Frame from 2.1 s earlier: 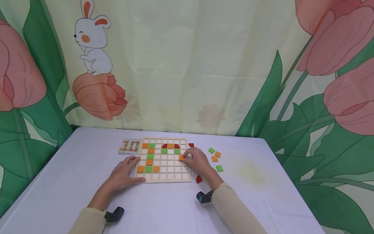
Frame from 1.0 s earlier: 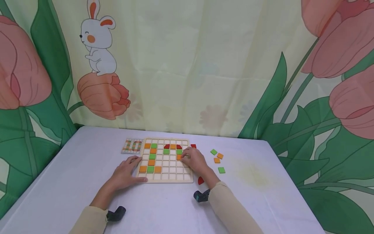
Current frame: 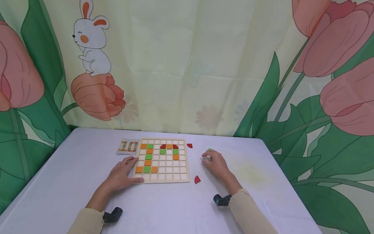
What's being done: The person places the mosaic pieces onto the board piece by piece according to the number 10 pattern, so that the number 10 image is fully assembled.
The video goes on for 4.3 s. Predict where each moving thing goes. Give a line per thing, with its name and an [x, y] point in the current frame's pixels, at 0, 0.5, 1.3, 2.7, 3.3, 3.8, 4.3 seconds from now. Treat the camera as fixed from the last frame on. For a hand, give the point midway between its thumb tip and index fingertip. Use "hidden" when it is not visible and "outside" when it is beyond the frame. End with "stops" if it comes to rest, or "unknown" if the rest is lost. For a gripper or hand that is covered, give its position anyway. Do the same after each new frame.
orange square tile: [213, 159] [214, 160] [212, 159] [184, 158] [177, 156] [169, 158] [164, 157]
right hand: [204, 160] [213, 161] [213, 161] [185, 158] [177, 159] [171, 160] [166, 159]

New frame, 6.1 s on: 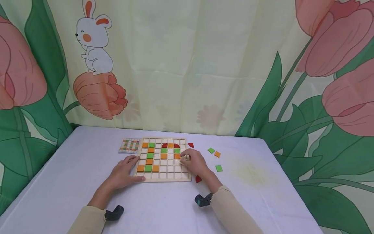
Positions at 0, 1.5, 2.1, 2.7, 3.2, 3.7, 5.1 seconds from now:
green square tile: [219, 168] [219, 168] [219, 168] [212, 168] [200, 166] [189, 165] [177, 162]
right hand: [181, 159] [214, 167] [220, 170] [214, 169] [202, 167] [192, 166] [179, 164]

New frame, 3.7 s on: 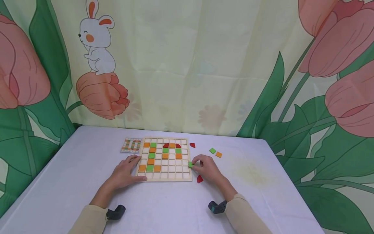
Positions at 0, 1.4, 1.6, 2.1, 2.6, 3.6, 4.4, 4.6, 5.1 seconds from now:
green square tile: [191, 164] [178, 162] stops
green square tile: [213, 151] [213, 151] [213, 151] [213, 151] [212, 152] [210, 152] [200, 156] [195, 156] [186, 159]
right hand: [193, 166] [180, 164] [183, 163] [197, 158] [208, 154] [213, 153] [202, 156] [197, 157] [187, 160]

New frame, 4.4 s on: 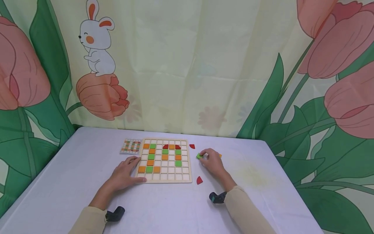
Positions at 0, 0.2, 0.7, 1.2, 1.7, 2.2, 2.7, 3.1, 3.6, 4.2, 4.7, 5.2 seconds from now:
green square tile: [199, 157] [194, 158] [186, 161] [178, 162] [170, 163] [165, 163] stops
right hand: [202, 157] [197, 158] [187, 161] [180, 163] [171, 165] [167, 165] [169, 164] [182, 156] [193, 150] [193, 148] [193, 150] [192, 152]

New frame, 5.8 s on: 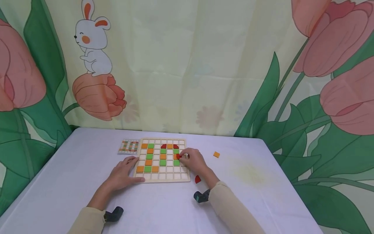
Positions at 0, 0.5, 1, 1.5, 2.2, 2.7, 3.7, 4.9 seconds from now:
red quarter-circle tile: [179, 157] [169, 164] [164, 168] stops
orange square tile: [217, 155] [217, 155] [217, 155] [217, 155] [217, 155] [217, 155] [216, 154] [198, 158]
right hand: [181, 158] [171, 166] [165, 171] [165, 171] [176, 167] [187, 165] [214, 157] [201, 160]

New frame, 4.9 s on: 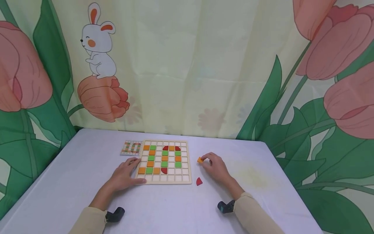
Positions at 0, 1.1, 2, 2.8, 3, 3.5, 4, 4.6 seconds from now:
orange square tile: [200, 161] [172, 171] stops
right hand: [203, 162] [174, 173] [183, 172] [198, 181] stops

